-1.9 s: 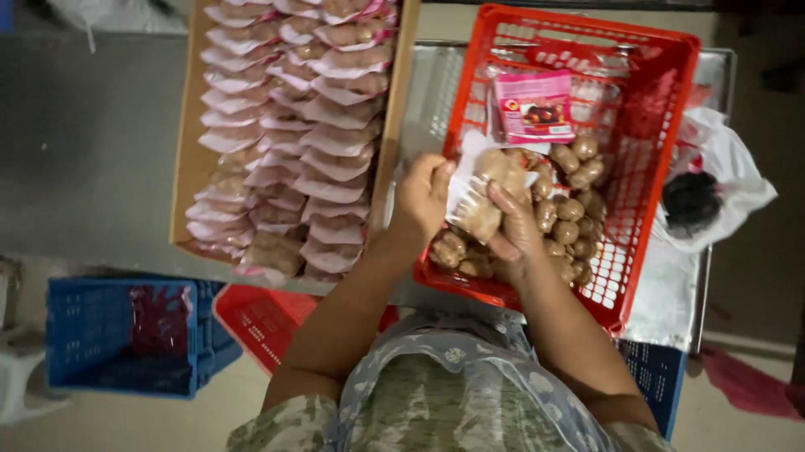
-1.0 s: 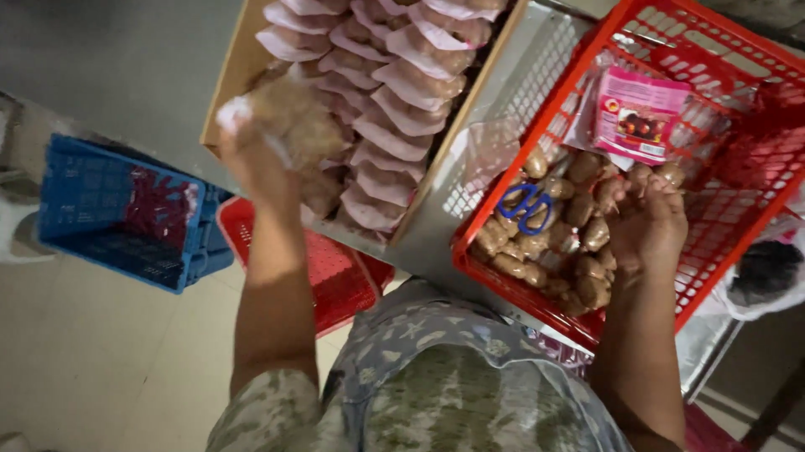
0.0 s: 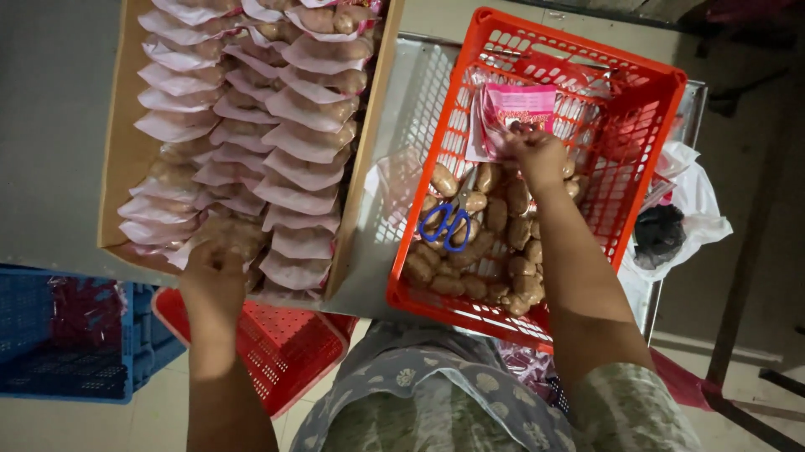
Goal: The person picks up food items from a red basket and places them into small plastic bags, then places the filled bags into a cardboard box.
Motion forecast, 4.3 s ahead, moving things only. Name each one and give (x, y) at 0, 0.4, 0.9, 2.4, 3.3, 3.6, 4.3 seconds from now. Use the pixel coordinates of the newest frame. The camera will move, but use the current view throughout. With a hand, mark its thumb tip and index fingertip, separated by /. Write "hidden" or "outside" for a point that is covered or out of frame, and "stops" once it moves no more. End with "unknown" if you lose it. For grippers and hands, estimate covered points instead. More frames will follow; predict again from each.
pink printed plastic bag: (519, 118) (515, 123) (578, 81) (507, 266) (506, 298) (543, 306) (556, 277)
left hand: (234, 251)/(224, 247) (260, 242)/(260, 233) (280, 239)/(284, 233) (480, 275)/(487, 260) (503, 301)/(499, 283) (524, 297)/(522, 290) (517, 275)/(523, 258)
right hand: (506, 141)/(510, 140) (517, 144)/(523, 138) (606, 86)/(601, 94) (503, 249)/(506, 275) (510, 262)/(503, 285) (528, 289)/(527, 294) (570, 270)/(565, 278)

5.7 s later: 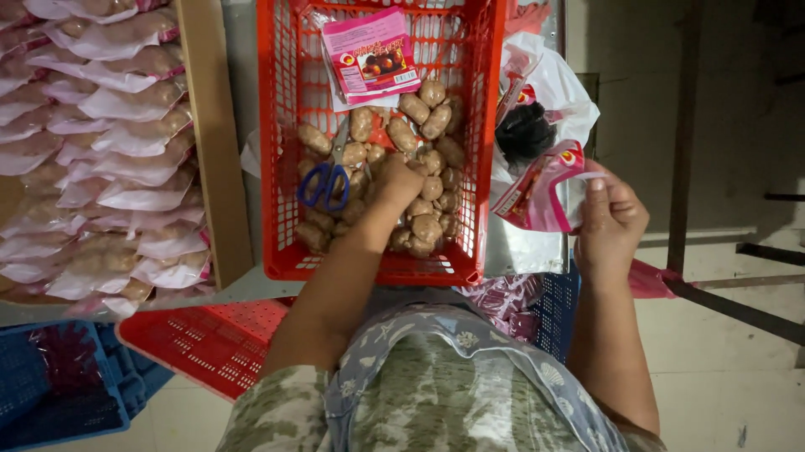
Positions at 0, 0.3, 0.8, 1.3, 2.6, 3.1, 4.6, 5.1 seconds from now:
pink printed plastic bag: (543, 191) (541, 189) (521, 168) (476, 157) (435, 183) (444, 174) (415, 165) (415, 172)
string of brown sausage balls: (381, 169) (375, 154) (334, 146) (369, 182) (421, 211) (430, 213) (416, 170) (415, 178)
left hand: (419, 166)/(416, 171) (393, 170)/(386, 170) (286, 140)/(313, 146) (375, 206)/(387, 203) (420, 177)/(418, 169) (435, 241)/(444, 165) (390, 202)/(387, 153) (395, 199)/(393, 152)
right hand: (600, 177)/(596, 164) (597, 175)/(594, 159) (573, 158)/(565, 137) (504, 142)/(495, 121) (444, 159)/(434, 155) (455, 152)/(445, 152) (412, 182)/(423, 150) (421, 183)/(419, 155)

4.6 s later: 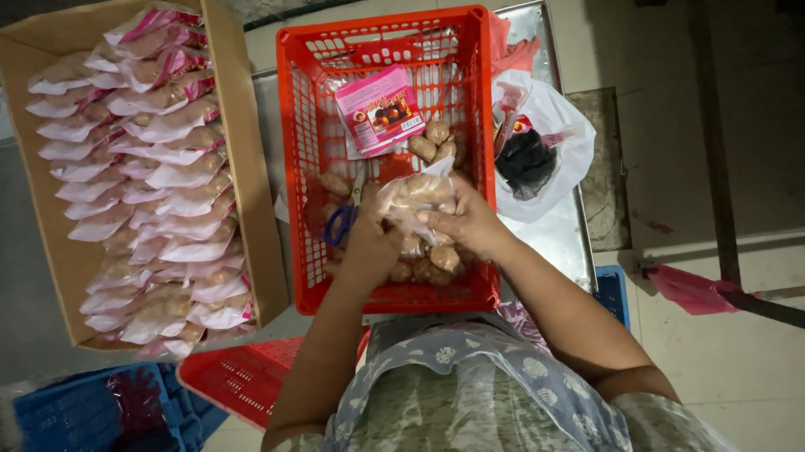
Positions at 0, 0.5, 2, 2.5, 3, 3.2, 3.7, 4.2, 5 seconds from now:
pink printed plastic bag: (419, 201) (417, 207) (427, 203) (428, 194) (430, 185) (435, 177) (435, 167) (417, 189) (440, 182)
string of brown sausage balls: (421, 205) (418, 212) (428, 210) (432, 200) (437, 193) (438, 184) (439, 174) (418, 196) (440, 198)
left hand: (399, 236)/(392, 193) (400, 233)/(394, 192) (395, 229)/(407, 224) (403, 207)/(395, 200) (402, 204)/(398, 205) (411, 215)/(408, 194) (420, 195)/(389, 171) (387, 178)/(382, 170) (414, 161)/(418, 171)
right hand: (417, 216)/(426, 187) (423, 217)/(420, 192) (432, 207)/(431, 209) (432, 195)/(432, 205) (438, 191)/(432, 195) (441, 183)/(434, 185) (428, 183)/(438, 170) (469, 186)/(428, 166) (438, 167)/(441, 154)

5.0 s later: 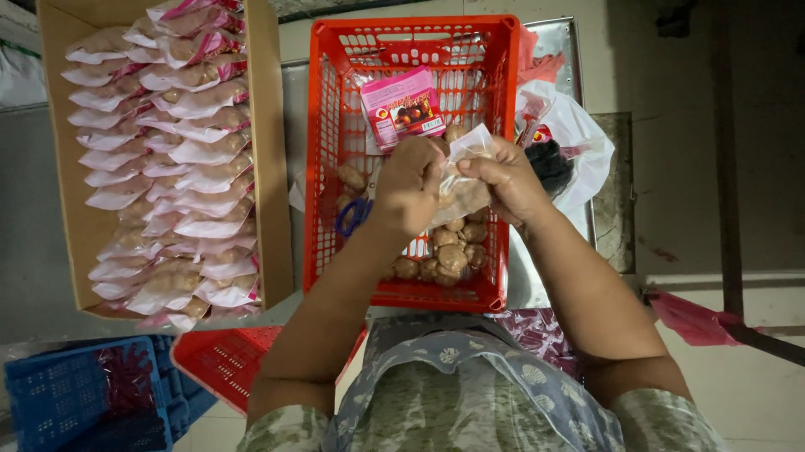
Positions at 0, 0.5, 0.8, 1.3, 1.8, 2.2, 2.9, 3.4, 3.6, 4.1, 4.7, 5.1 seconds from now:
pink printed plastic bag: (459, 180) (456, 178) (463, 168) (462, 151) (467, 156) (470, 157) (469, 154) (465, 162) (461, 174) (450, 178) (343, 223) (162, 261)
string of brown sausage balls: (458, 195) (456, 191) (463, 176) (463, 161) (468, 164) (468, 166) (468, 164) (465, 168) (461, 179) (450, 180) (350, 225) (173, 258)
left hand: (437, 155)/(440, 166) (442, 159)/(436, 158) (438, 145)/(430, 155) (437, 174)/(428, 128) (446, 178)/(430, 155) (441, 168)/(434, 173) (437, 152)/(422, 164) (469, 133)/(441, 144) (459, 136)/(441, 155) (431, 146)/(417, 165) (336, 197)/(341, 212) (153, 251)/(165, 240)
right hand: (458, 166)/(462, 153) (471, 144)/(467, 145) (546, 130)/(477, 129) (478, 146)/(472, 133) (480, 142)/(472, 134) (480, 144)/(470, 135) (483, 145)/(482, 139) (460, 161)/(468, 131) (482, 147)/(464, 121) (437, 171)/(443, 156) (399, 187)/(391, 189) (429, 183)/(429, 187)

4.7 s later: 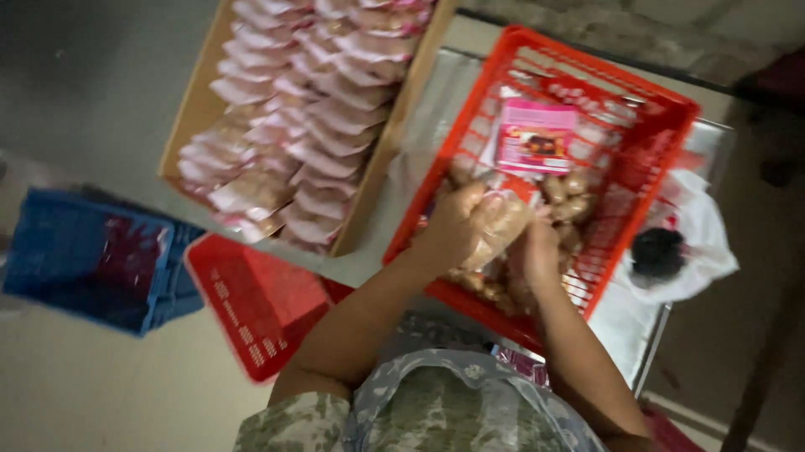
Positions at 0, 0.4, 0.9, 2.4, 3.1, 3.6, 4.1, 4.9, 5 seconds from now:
pink printed plastic bag: (496, 223) (271, 166) (270, 176) stops
string of brown sausage balls: (497, 227) (281, 168) stops
pink printed plastic bag: (536, 137) (536, 137) (536, 137) (595, 166) (646, 222) (586, 236) (577, 219) (616, 211) (643, 236)
pink printed plastic bag: hidden hidden hidden (557, 142) (570, 141) (551, 124) stops
left hand: (500, 196)/(491, 212) (267, 153)/(280, 148) (254, 182)/(240, 177) (517, 207)/(514, 178) (516, 144)/(520, 137) (585, 206)/(588, 198) (554, 231)/(558, 235) (596, 204)/(594, 198) (588, 204)/(583, 206)
right hand: (531, 211)/(517, 208) (556, 221)/(554, 224) (537, 152)/(543, 139) (592, 166)/(591, 177) (647, 244)/(660, 232) (597, 246)/(603, 224) (593, 219)/(575, 226) (665, 221)/(662, 219) (685, 237)/(698, 214)

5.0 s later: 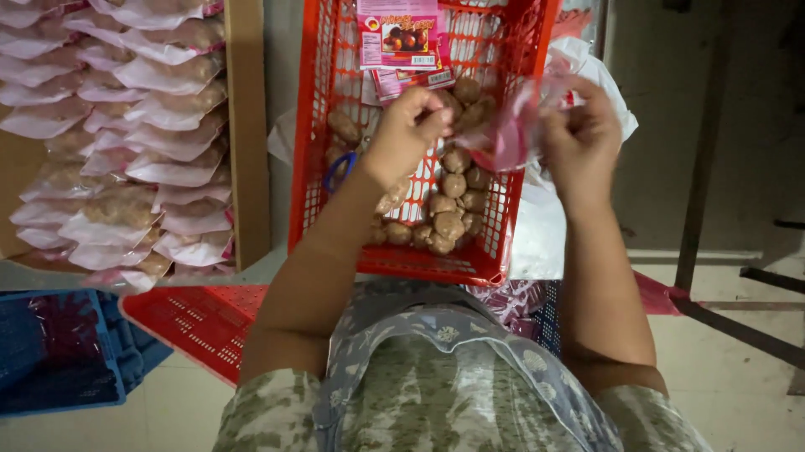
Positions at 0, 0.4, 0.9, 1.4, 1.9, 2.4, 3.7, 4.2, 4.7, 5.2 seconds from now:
pink printed plastic bag: (513, 128) (590, 171) (582, 186) (541, 160) (490, 143) (481, 150) (464, 149) (484, 128) (497, 124) (473, 161)
string of brown sausage balls: (391, 191) (389, 164) (399, 170) (390, 166) (447, 162) (493, 166) (450, 176) (441, 185) (451, 164) (466, 177)
left hand: (449, 115)/(444, 120) (409, 171)/(400, 157) (410, 151)/(413, 153) (365, 177)/(376, 150) (422, 210)/(465, 130) (463, 220)/(505, 154) (436, 204)/(457, 154) (437, 196)/(446, 170) (433, 186)/(446, 162) (439, 212)/(458, 168)
right hand: (548, 114)/(549, 86) (641, 149)/(639, 145) (634, 153)/(627, 149) (560, 125)/(561, 116) (510, 117)/(511, 106) (483, 110)/(491, 103) (474, 114)/(478, 111) (468, 122)/(461, 123) (462, 162)/(457, 140) (530, 138)/(601, 45)

